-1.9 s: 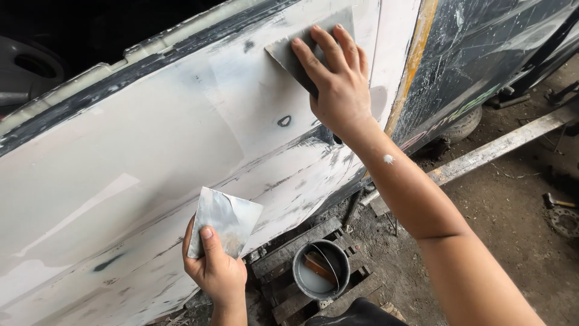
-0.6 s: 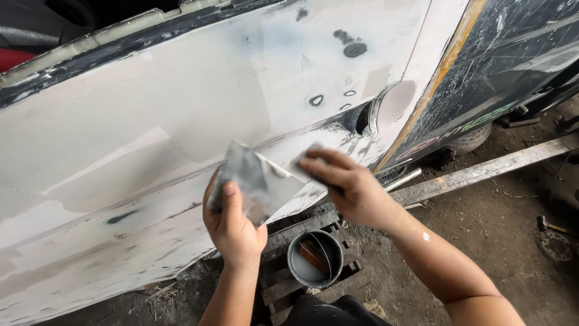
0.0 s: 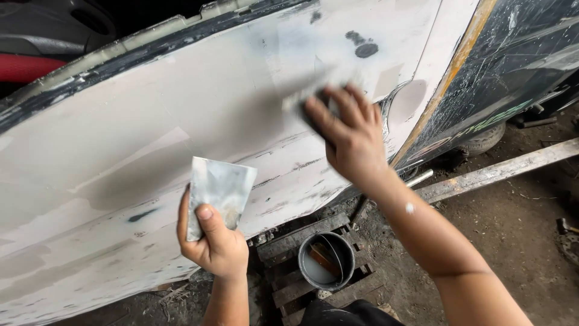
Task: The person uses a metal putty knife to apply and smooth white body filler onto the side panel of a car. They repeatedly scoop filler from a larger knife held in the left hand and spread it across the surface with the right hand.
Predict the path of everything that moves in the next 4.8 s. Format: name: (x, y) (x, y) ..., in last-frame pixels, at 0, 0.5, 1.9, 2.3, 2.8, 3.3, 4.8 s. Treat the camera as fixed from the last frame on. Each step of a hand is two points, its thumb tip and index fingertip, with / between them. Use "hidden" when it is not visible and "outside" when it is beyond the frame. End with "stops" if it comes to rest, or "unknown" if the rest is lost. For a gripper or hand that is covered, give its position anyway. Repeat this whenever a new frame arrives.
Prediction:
small shiny metal putty knife: (220, 195) (220, 203) (237, 202) (275, 184) (266, 182) (251, 190) (238, 197)
dark gray metal putty knife: (321, 110) (318, 35) (333, 28) (315, 183) (323, 179) (394, 3) (324, 62)
left hand: (203, 210)/(197, 185) (204, 213)/(200, 192) (221, 208)/(220, 189) (259, 184)/(262, 169) (249, 189)/(251, 173) (237, 190)/(236, 177) (211, 200)/(215, 183)
right hand: (331, 126)/(306, 102) (325, 63)/(295, 34) (332, 54)/(310, 21) (324, 201)/(298, 173) (332, 202)/(297, 187) (391, 36)/outside (322, 89)/(295, 88)

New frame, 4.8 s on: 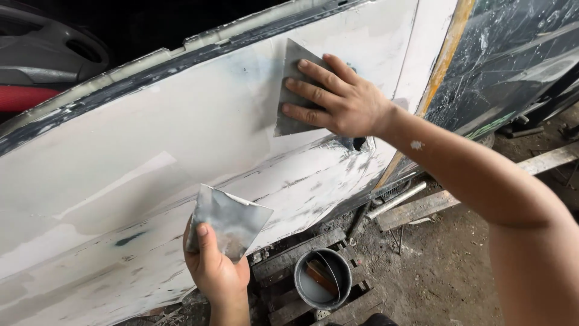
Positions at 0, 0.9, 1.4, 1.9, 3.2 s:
small shiny metal putty knife: (229, 223) (240, 218) (248, 214) (254, 210) (268, 201)
dark gray metal putty knife: (308, 89) (319, 73) (342, 65) (375, 55) (437, 52)
left hand: (201, 227)/(206, 209) (215, 220)/(219, 203) (223, 212)/(228, 197) (227, 208)/(231, 193) (244, 198)/(249, 185)
right hand: (308, 113)/(281, 115) (321, 88)/(293, 82) (350, 84)/(318, 76) (373, 77)/(343, 68) (444, 73)/(420, 51)

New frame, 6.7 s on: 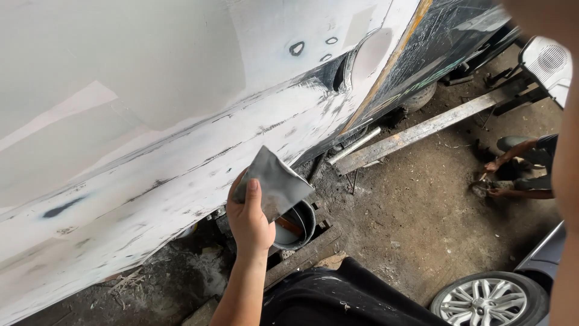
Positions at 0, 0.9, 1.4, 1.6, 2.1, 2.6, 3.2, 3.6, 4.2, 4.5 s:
small shiny metal putty knife: (272, 184) (329, 218) (311, 211) (302, 206) (303, 213) (229, 218) (193, 233) (179, 247) (190, 241) (193, 243)
dark gray metal putty knife: hidden (351, 229) (347, 236) (348, 225) (324, 224) (300, 188) (270, 166) (248, 135) (269, 103) (269, 117)
left hand: (256, 184)/(259, 170) (325, 225)/(328, 207) (295, 202)/(298, 191) (286, 205)/(286, 190) (301, 218)/(301, 201) (218, 225)/(212, 209) (169, 237)/(170, 221) (149, 252)/(154, 235) (163, 242)/(167, 230) (166, 243)/(170, 231)

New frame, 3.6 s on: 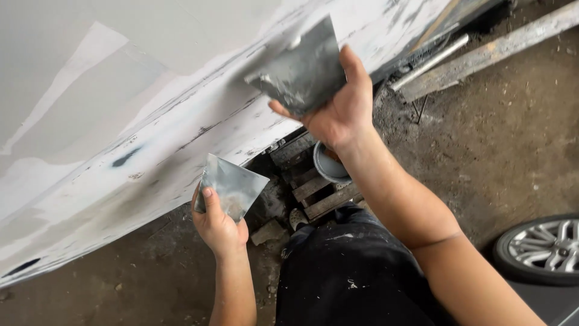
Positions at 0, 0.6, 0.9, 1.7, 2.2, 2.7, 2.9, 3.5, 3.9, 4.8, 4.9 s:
small shiny metal putty knife: (231, 187) (241, 182) (243, 184) (243, 187) (222, 203) (207, 210) (210, 211) (212, 211) (210, 211) (214, 201) (217, 200)
dark gray metal putty knife: (300, 70) (329, 26) (326, 45) (339, 45) (239, 105) (227, 76) (252, 81) (262, 79) (265, 57) (248, 163) (239, 213)
left hand: (204, 190)/(208, 174) (216, 181)/(220, 170) (219, 182)/(222, 171) (222, 184)/(226, 175) (197, 203)/(202, 190) (180, 211)/(187, 200) (184, 211)/(191, 199) (187, 211)/(192, 201) (184, 210)/(191, 203) (188, 204)/(197, 191) (192, 201)/(199, 185)
right hand: (348, 48)/(309, 51) outside (374, 22)/(333, 21) (390, 24)/(348, 23) (276, 83)/(243, 82) (273, 57)/(238, 60) (293, 59)/(260, 56) (305, 57)/(274, 53) (315, 34)/(278, 38) (273, 179)/(249, 153) (252, 234)/(229, 193)

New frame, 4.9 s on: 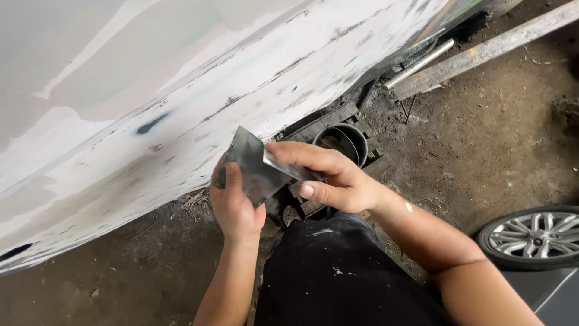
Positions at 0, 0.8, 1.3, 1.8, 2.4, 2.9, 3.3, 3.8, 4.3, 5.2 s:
small shiny metal putty knife: (252, 168) (169, 198) (185, 199) (189, 197) (193, 196) (195, 194) (197, 195) (204, 191) (208, 189) (256, 171)
dark gray metal putty knife: (291, 168) (278, 116) (268, 40) (248, 41) (307, 32) (317, 28) (325, 9) outside (350, 1) (264, 176)
left hand: (229, 167)/(234, 153) (151, 214)/(141, 190) (160, 209)/(160, 189) (164, 206)/(165, 187) (170, 204)/(171, 185) (174, 198)/(175, 181) (176, 195)/(178, 180) (184, 190)/(186, 176) (188, 189)/(191, 174) (238, 174)/(239, 159)
right hand: (306, 187)/(280, 150) (308, 106)/(276, 94) (322, 16)/(279, 15) (298, 18)/(260, 22) (297, 63)/(295, 26) (306, 59)/(302, 25) (320, 33)/outside (341, 25)/outside (351, 28)/outside (283, 206)/(263, 179)

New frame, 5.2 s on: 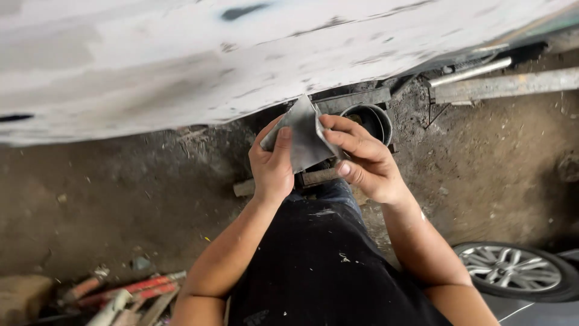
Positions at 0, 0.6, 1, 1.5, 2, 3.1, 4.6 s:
small shiny metal putty knife: (299, 136) (286, 160) (269, 177) (250, 152) (204, 140) (210, 132) (212, 128)
dark gray metal putty knife: (327, 138) (309, 162) (304, 190) (277, 154) (362, 108) (397, 64) (374, 40)
left hand: (281, 133)/(283, 119) (286, 166)/(282, 148) (254, 177)/(254, 159) (241, 162)/(241, 144) (188, 137)/(194, 124) (200, 124)/(206, 112) (205, 121)/(211, 109)
right hand: (340, 174)/(326, 141) (305, 194)/(295, 173) (315, 225)/(300, 202) (270, 189)/(267, 159) (410, 106)/(366, 75) (383, 85)/(403, 53) (343, 72)/(354, 42)

